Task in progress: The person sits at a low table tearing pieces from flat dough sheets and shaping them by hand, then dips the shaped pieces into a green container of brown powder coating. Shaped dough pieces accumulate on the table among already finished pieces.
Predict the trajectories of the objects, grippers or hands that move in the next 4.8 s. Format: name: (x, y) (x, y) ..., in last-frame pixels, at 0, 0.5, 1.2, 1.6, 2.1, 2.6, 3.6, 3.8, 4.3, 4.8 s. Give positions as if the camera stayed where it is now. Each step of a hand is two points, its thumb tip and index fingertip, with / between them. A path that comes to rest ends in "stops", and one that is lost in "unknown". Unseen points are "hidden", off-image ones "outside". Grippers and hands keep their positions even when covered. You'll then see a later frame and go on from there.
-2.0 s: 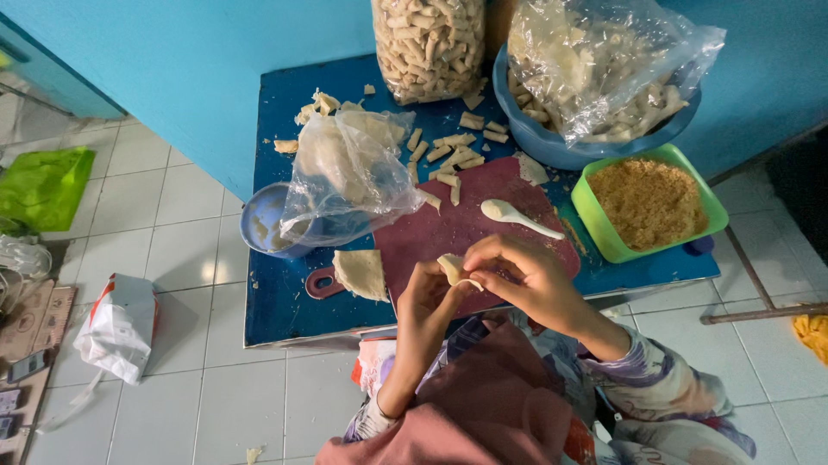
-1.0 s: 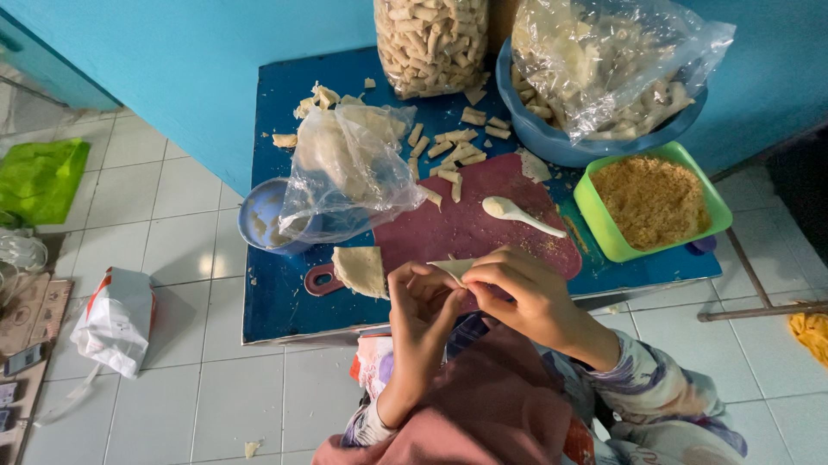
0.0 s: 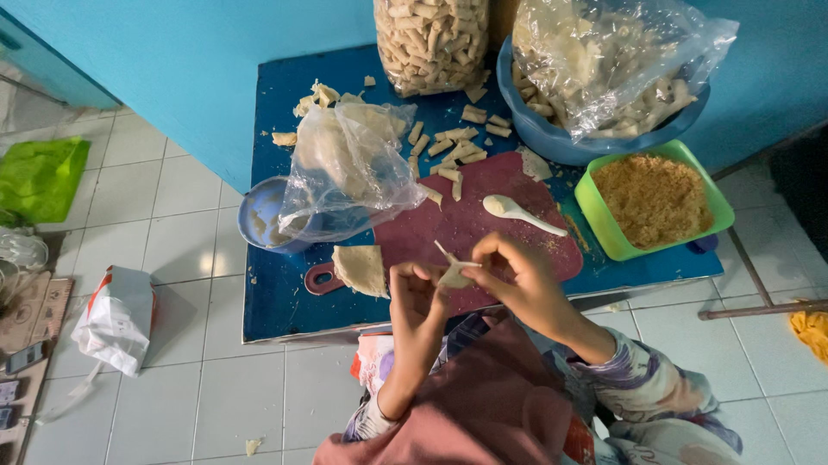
white plastic spoon: (516, 212) (516, 212) (516, 212) (516, 212) (516, 212) (516, 212) (486, 232) (471, 240) (480, 216) (527, 213)
thin dough wrapper: (458, 270) (451, 260) (451, 266) (468, 268) (470, 271) (536, 232) (464, 258) (467, 264) (468, 254) (465, 264)
thin dough wrapper: (450, 276) (443, 265) (438, 268) (434, 278) (444, 272) (429, 267) (395, 262) stops
left hand: (444, 288)/(427, 277) (456, 282)/(432, 254) (459, 280)/(432, 254) (452, 285)/(434, 261) (454, 280)/(447, 271) (433, 273)/(431, 254) (389, 280)/(384, 253) (446, 293)/(457, 268) (447, 296)/(458, 269) (436, 291)/(447, 273)
right hand: (468, 274)/(476, 265) (466, 274)/(476, 268) (475, 271)/(479, 266) (486, 258)/(491, 252) (487, 250)/(489, 244) (556, 205)/(554, 201) (509, 248)/(489, 235) (485, 257)/(459, 243) (490, 231)/(479, 214) (543, 233)/(531, 222)

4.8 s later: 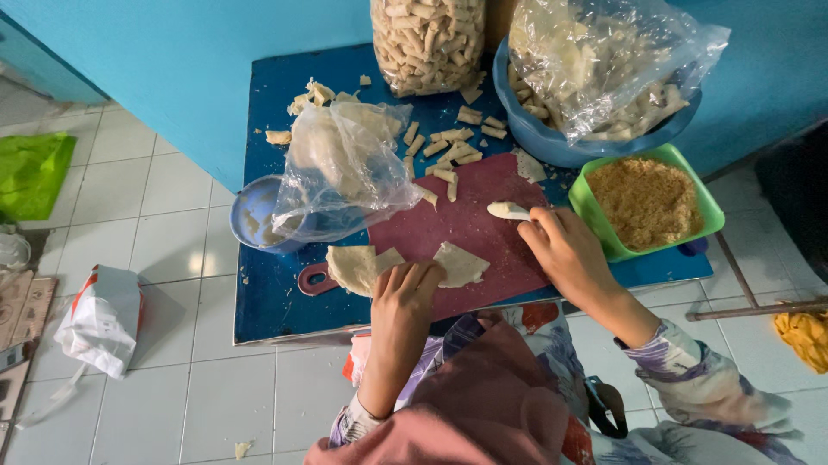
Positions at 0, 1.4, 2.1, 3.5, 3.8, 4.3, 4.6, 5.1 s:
left hand: (430, 292)/(441, 274) (430, 294)/(439, 262) (434, 282)/(420, 267) (425, 280)/(419, 262) (432, 282)/(417, 264) (451, 284)/(421, 269) (451, 280)/(421, 269) (451, 275)/(429, 272)
right hand: (537, 235)/(525, 224) (634, 226)/(636, 211) (614, 189)/(635, 196) (605, 204)/(608, 203) (473, 260)/(478, 253) (459, 278)/(452, 267) (455, 273)/(464, 264) (466, 261)/(468, 252)

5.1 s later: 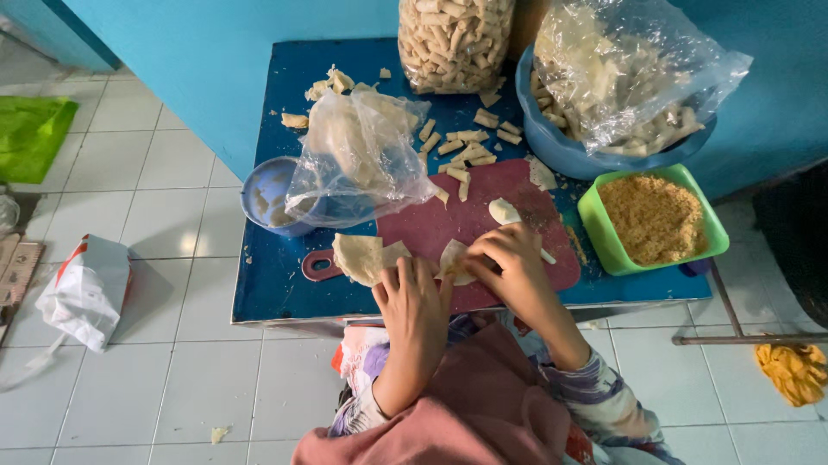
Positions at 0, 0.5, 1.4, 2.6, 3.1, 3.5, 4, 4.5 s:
thin dough wrapper: (455, 262) (452, 260) (458, 260) (452, 253) (451, 253) (452, 253) (450, 247) (456, 220)
left hand: (450, 275)/(428, 270) (458, 277)/(432, 253) (449, 277)/(454, 263) (446, 267)/(440, 263) (443, 263)/(441, 256) (446, 275)/(447, 263) (442, 266)/(446, 255) (429, 269)/(433, 226)
right hand: (467, 263)/(469, 254) (457, 267)/(461, 254) (476, 257)/(473, 246) (463, 278)/(457, 263) (458, 263)/(462, 253) (460, 275)/(461, 262) (465, 262)/(457, 247) (461, 266)/(450, 234)

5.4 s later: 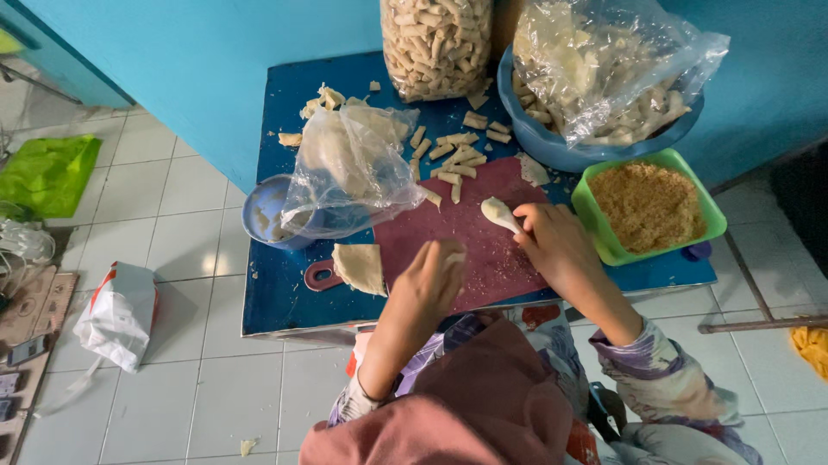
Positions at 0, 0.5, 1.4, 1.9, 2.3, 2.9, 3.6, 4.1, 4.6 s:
white plastic spoon: (510, 222) (486, 230) (477, 233) (502, 213) (487, 226) stops
left hand: (460, 270)/(454, 255) (442, 275)/(441, 259) (436, 273)/(439, 265) (436, 273)/(439, 264) (430, 272)/(427, 265) (435, 271)/(428, 265) (440, 275)/(424, 251) (458, 274)/(423, 244) (454, 276)/(425, 247)
right hand: (515, 238)/(518, 219) (516, 248)/(485, 230) (494, 258)/(475, 239) (520, 239)/(506, 223) (595, 219)/(594, 203) (633, 224)/(633, 213) (455, 266)/(455, 256) (463, 275)/(454, 260) (467, 265)/(472, 254)

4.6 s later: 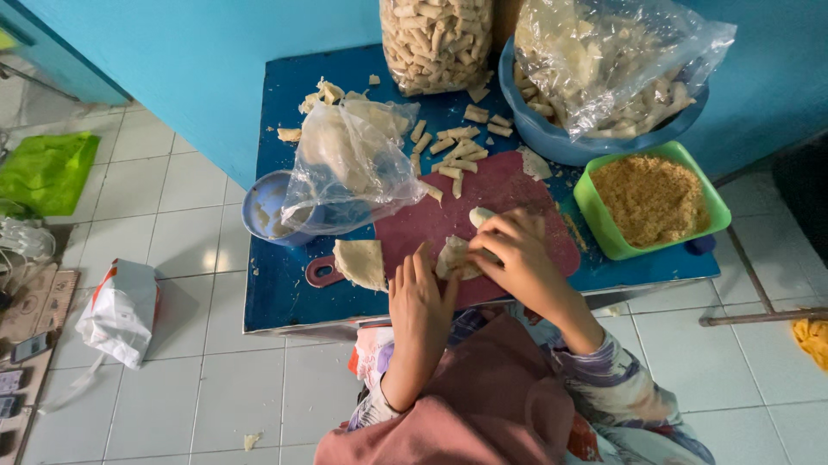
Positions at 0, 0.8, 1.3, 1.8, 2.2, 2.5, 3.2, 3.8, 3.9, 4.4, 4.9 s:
left hand: (456, 271)/(426, 242) (456, 269)/(455, 263) (452, 271)/(445, 265) (452, 282)/(449, 274) (453, 267)/(450, 258) (460, 276)/(451, 261) (451, 258)/(451, 252) (451, 264)/(451, 253) (451, 268)/(451, 257) (442, 270)/(446, 260) (450, 269)/(446, 246)
right hand: (468, 260)/(473, 249) (470, 267)/(473, 250) (477, 271)/(470, 259) (476, 280)/(469, 261) (470, 273)/(469, 257) (468, 264)/(467, 253) (468, 262)/(465, 251) (469, 264)/(463, 249) stops

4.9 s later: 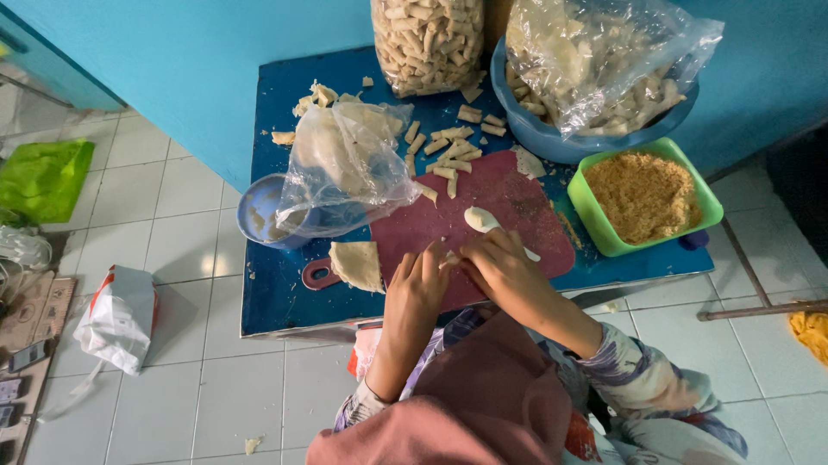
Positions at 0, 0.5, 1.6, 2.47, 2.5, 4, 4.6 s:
white plastic spoon: (489, 223) (489, 223) (489, 223) (489, 223) (489, 223) (477, 234) (474, 235)
thin dough wrapper: (450, 258) hidden (472, 201) stops
thin dough wrapper: hidden hidden (359, 256) (362, 258) (361, 258) (465, 258) (461, 257)
left hand: (447, 269)/(442, 246) (438, 258)/(433, 236) (373, 286)/(374, 278) (377, 281)/(371, 278) (376, 281)/(370, 278) (444, 275)/(444, 265) (445, 276)/(446, 264)
right hand: (468, 269)/(459, 256) (463, 266)/(454, 251) (435, 264)/(421, 249) (413, 295)/(395, 276) (412, 295)/(392, 276) (501, 253)/(479, 235) (489, 255)/(477, 239)

